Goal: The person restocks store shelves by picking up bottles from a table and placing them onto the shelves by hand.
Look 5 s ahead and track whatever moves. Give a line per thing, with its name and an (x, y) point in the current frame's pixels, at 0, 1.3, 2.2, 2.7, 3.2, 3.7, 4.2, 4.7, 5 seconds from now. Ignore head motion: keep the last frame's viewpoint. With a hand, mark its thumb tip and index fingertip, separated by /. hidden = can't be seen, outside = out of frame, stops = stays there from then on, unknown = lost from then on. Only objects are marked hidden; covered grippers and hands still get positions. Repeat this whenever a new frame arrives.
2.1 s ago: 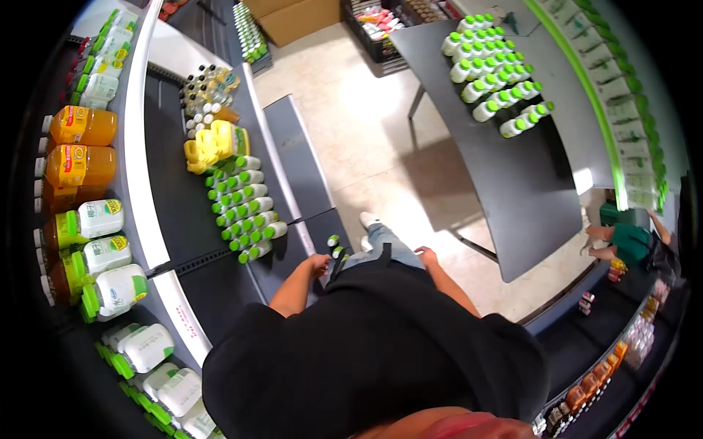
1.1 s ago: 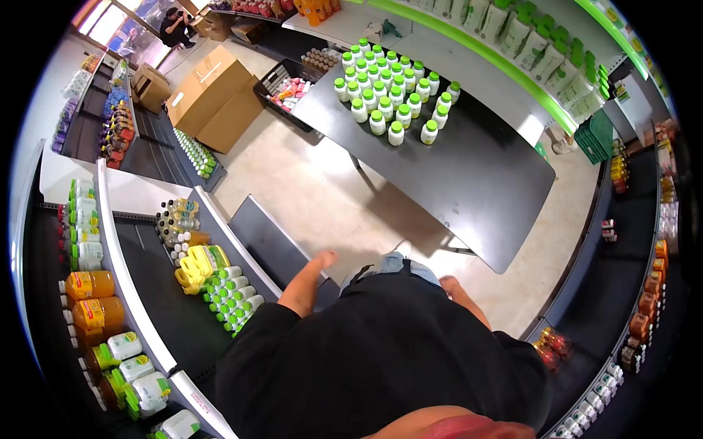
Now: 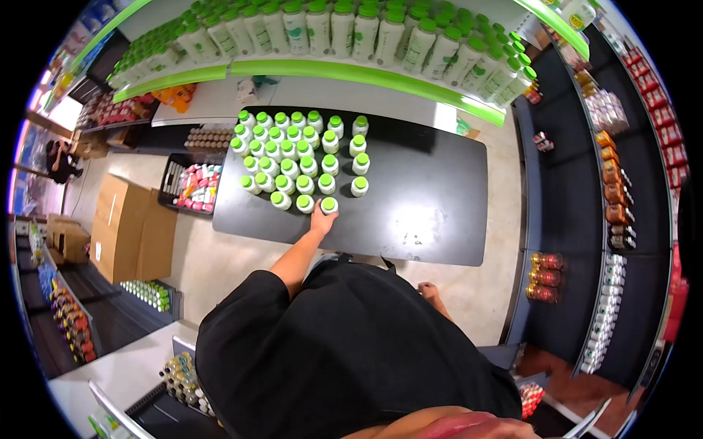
white bottle with green cap: (328, 205) (419, 237) (477, 244) (490, 239) (491, 244) stops
left hand: (337, 213)/(320, 200) (428, 246)/(424, 235) (481, 249)/(477, 242) (496, 241)/(492, 232) (561, 248)/(558, 233) (642, 339)/(659, 341) (640, 338)/(633, 343) (642, 330)/(636, 327) (637, 324)/(634, 320)
right hand: (419, 283)/(417, 283) (434, 330)/(431, 329) (455, 336)/(452, 337) (509, 317)/(507, 317) (529, 269)/(528, 270) (520, 253)/(518, 253) stops

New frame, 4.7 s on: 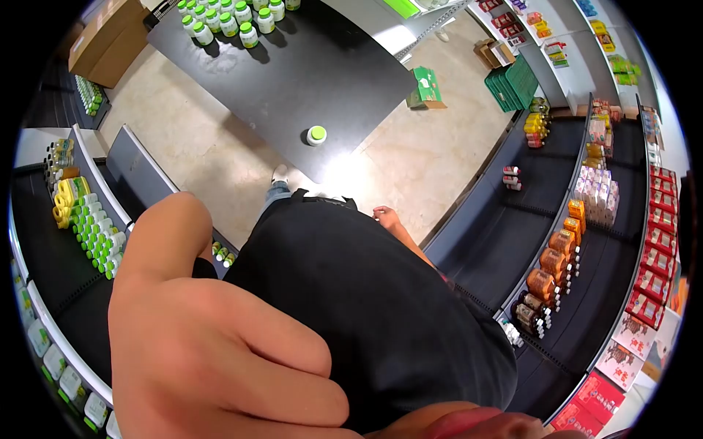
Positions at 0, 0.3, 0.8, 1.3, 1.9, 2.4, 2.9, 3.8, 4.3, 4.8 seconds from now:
left hand: outside outside/(355, 438) unknown
right hand: (375, 211)/(373, 211) (377, 210)/(375, 211) (418, 149)/(418, 143) (577, 427)/outside (579, 424)/(590, 431) (574, 437)/outside outside outside unknown

